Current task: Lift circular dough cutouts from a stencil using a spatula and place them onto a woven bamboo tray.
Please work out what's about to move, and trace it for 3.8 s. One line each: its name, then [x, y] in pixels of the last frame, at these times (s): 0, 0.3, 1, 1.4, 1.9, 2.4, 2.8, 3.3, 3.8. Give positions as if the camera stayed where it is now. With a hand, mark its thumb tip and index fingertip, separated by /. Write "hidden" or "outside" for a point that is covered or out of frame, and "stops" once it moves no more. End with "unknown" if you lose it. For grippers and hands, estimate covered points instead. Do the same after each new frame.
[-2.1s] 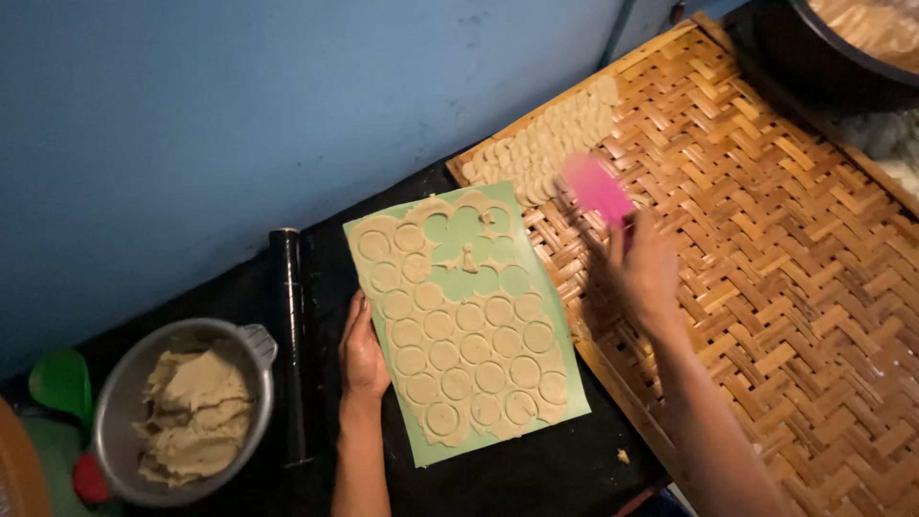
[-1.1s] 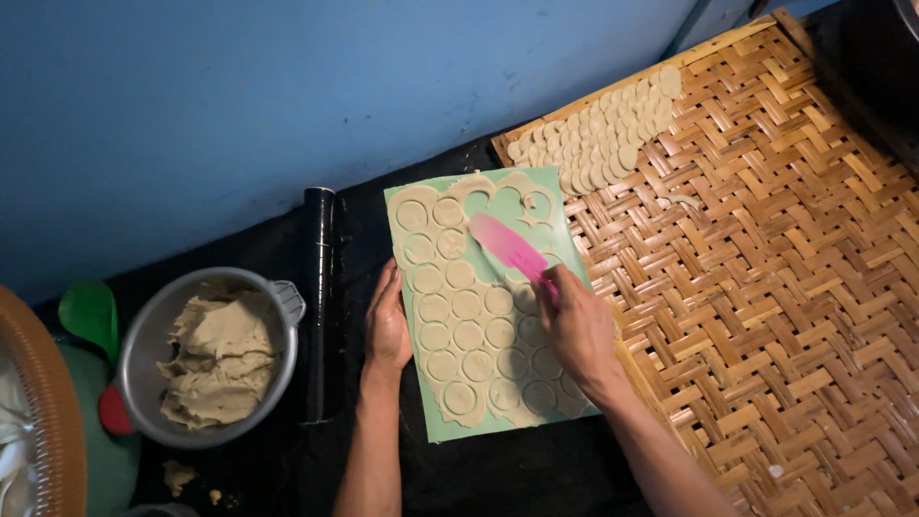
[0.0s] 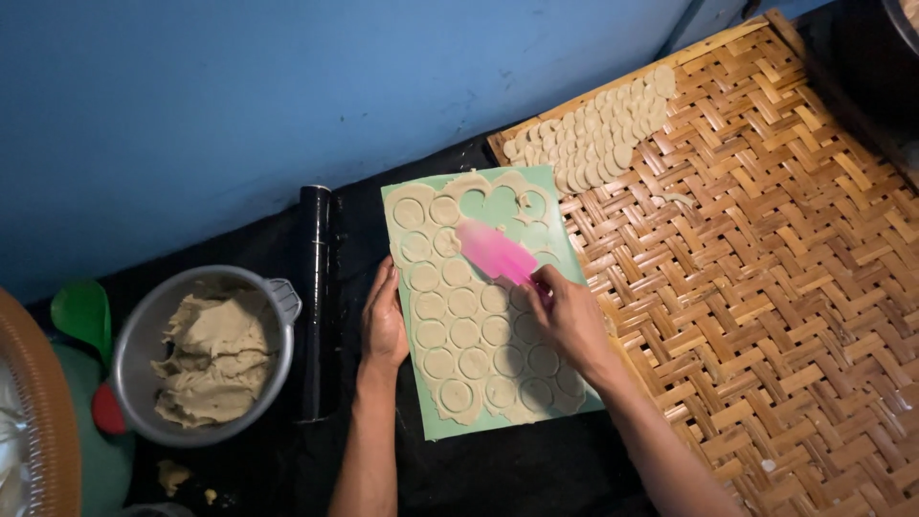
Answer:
pink spatula: [505, 260] [495, 260] [668, 200] [669, 178] [682, 173] [503, 251] [509, 240] [510, 230] [500, 227]
round dough cutout: [447, 243] [449, 241] [641, 160] [640, 143] [634, 152] hidden hidden hidden hidden
right hand: [527, 288]/[536, 282] [519, 288]/[529, 286] [672, 233]/[674, 237] [673, 207]/[679, 214] [687, 208]/[702, 204] [525, 285]/[537, 278] [530, 274]/[542, 273] [532, 268]/[544, 267] [523, 260]/[534, 258]

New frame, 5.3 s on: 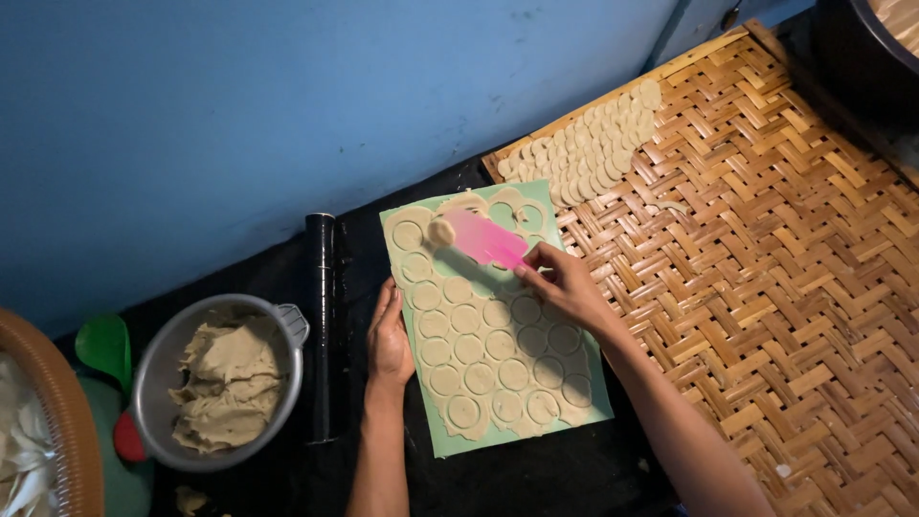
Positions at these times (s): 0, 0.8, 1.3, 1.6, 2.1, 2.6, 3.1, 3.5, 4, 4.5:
pink spatula: [491, 241] [654, 198] [671, 176] [673, 177] [482, 285] [478, 275] [468, 277] [502, 259] [467, 271] [470, 270]
round dough cutout: [441, 231] [625, 163] [636, 148] [633, 154] hidden hidden hidden hidden hidden hidden
right hand: [518, 270]/[525, 272] [658, 230]/[666, 231] [673, 205]/[684, 210] [676, 210]/[688, 217] [508, 313]/[519, 304] [503, 307]/[515, 306] [493, 308]/[506, 306] [516, 299]/[528, 296] [495, 300]/[508, 294] [501, 299]/[506, 306]

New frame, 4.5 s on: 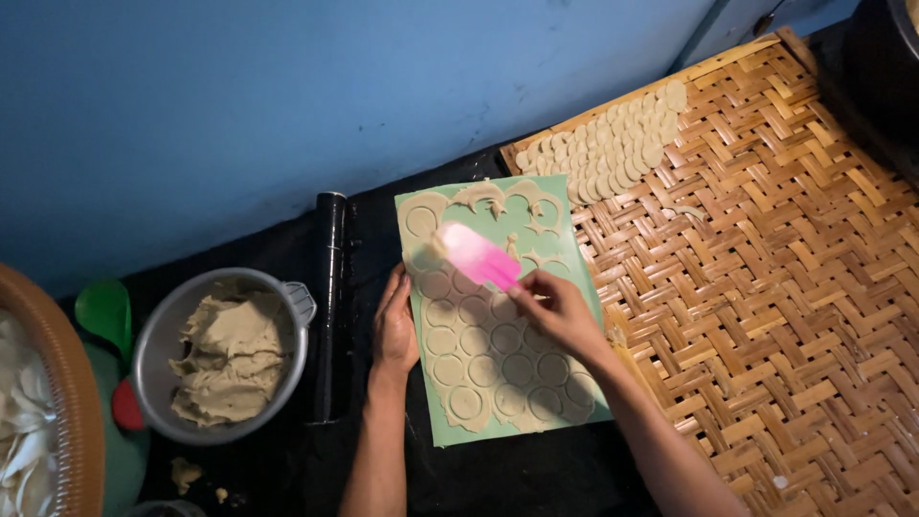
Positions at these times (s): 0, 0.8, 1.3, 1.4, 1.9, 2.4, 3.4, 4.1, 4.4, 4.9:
pink spatula: [482, 260] [697, 168] [717, 164] [700, 169] [493, 256] [490, 239] [474, 231] [473, 233] [509, 224] [693, 187]
round dough cutout: [434, 248] [671, 140] [671, 143] [671, 143] hidden hidden hidden hidden hidden hidden
round dough cutout: [421, 221] [421, 221] [421, 221] [421, 221] [421, 221] [421, 221] [421, 221] [422, 219] [464, 201] [660, 156]
right hand: [513, 291]/[517, 299] [702, 197]/[710, 208] [722, 196]/[732, 201] [704, 206]/[723, 204] [519, 290]/[530, 282] [513, 279]/[524, 282] [502, 261]/[513, 256] [500, 264]/[506, 268] [531, 266]/[529, 273] [695, 220]/[703, 218]

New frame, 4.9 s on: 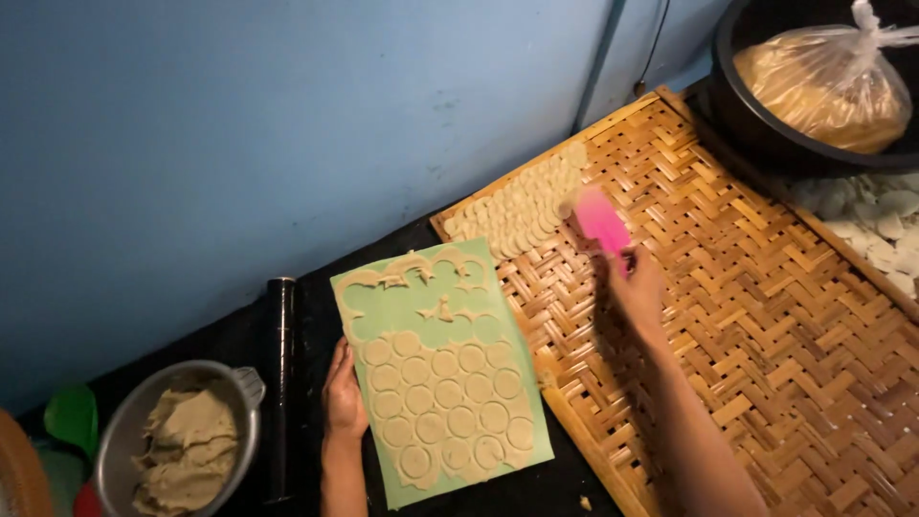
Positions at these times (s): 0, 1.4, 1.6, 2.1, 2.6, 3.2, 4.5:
pink spatula: [605, 225] [575, 323] [553, 318] [465, 344] [450, 332] [447, 324] [609, 195]
round dough cutout: [406, 343] [406, 343] [406, 343] [406, 343] [406, 343] [405, 320] [580, 172]
right hand: [611, 254]/[620, 252] [586, 363]/[597, 356] [569, 361]/[580, 352] [490, 376]/[501, 365] [482, 346]/[489, 336] [478, 347]/[482, 353] [615, 218]/[626, 224]

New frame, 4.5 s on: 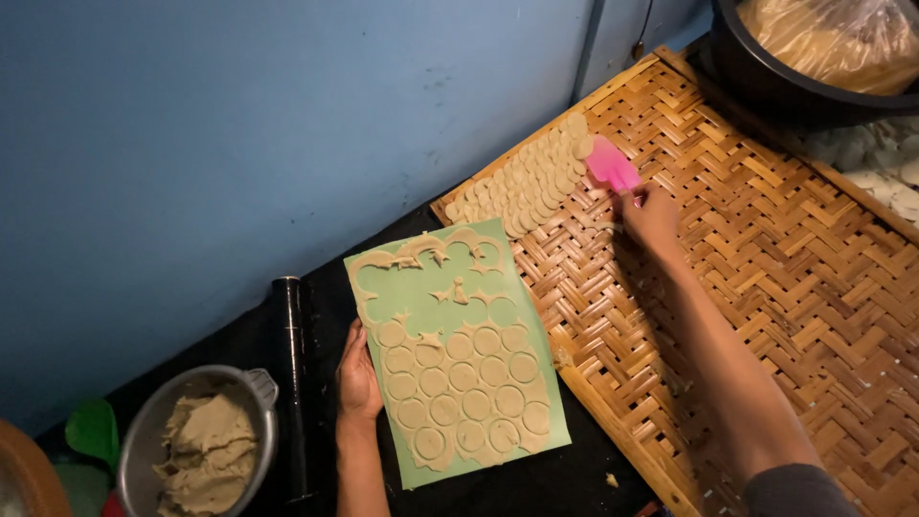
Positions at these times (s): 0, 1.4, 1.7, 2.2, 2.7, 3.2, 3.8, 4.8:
pink spatula: [615, 168] [432, 342] [444, 320] [438, 327] [420, 334] [455, 287] [618, 156] [458, 336]
round dough cutout: [391, 333] [391, 333] [391, 333] [391, 333] [385, 341] [414, 274] [587, 135] hidden
right hand: [622, 192]/[634, 197] [465, 362]/[471, 352] [468, 346]/[475, 337] [465, 347]/[478, 335] [455, 341]/[460, 333] [486, 316]/[487, 320] [631, 181]/[639, 182] [492, 360]/[496, 346]

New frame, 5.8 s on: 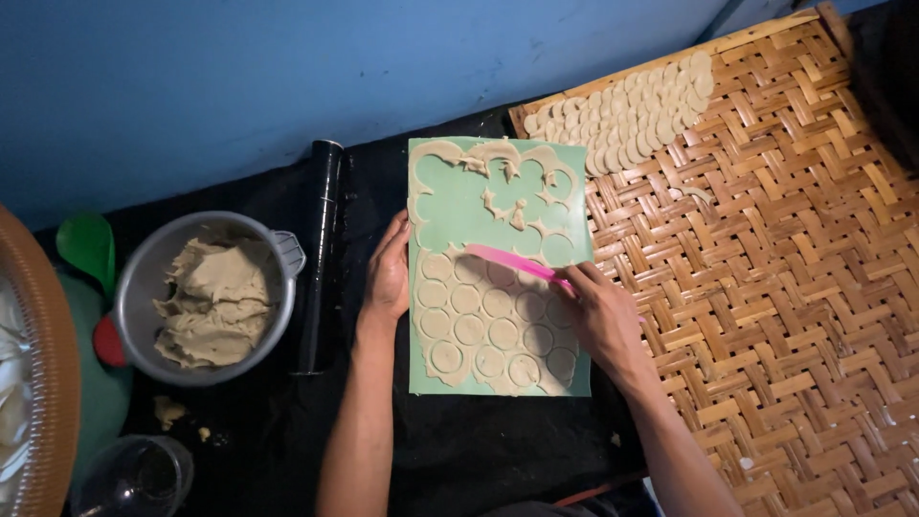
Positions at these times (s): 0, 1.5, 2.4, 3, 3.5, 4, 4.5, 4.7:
pink spatula: [518, 264] [606, 220] [606, 271] [588, 272] [637, 230] [749, 113] [756, 91] [778, 89]
green stencil sheet with dough: [498, 267] [498, 269] [479, 258] [479, 257] [476, 257] [472, 258] [474, 269] [476, 268]
round dough cutout: [563, 272] [563, 272] [563, 272] [545, 259] [608, 197] [728, 76] [727, 67] [731, 66]
left hand: [404, 223]/[423, 202] [406, 226]/[421, 206] [384, 229]/[396, 205] [383, 227]/[394, 206] [383, 225]/[396, 202] [381, 223]/[395, 200] [384, 229]/[396, 205] [385, 229]/[399, 209]
right hand: [555, 289]/[556, 280] [620, 259]/[629, 255] [637, 309]/[642, 296] [623, 302]/[627, 292] [655, 277]/[646, 272] [746, 148]/[752, 153] [754, 120]/[756, 130] [778, 117]/[788, 115]

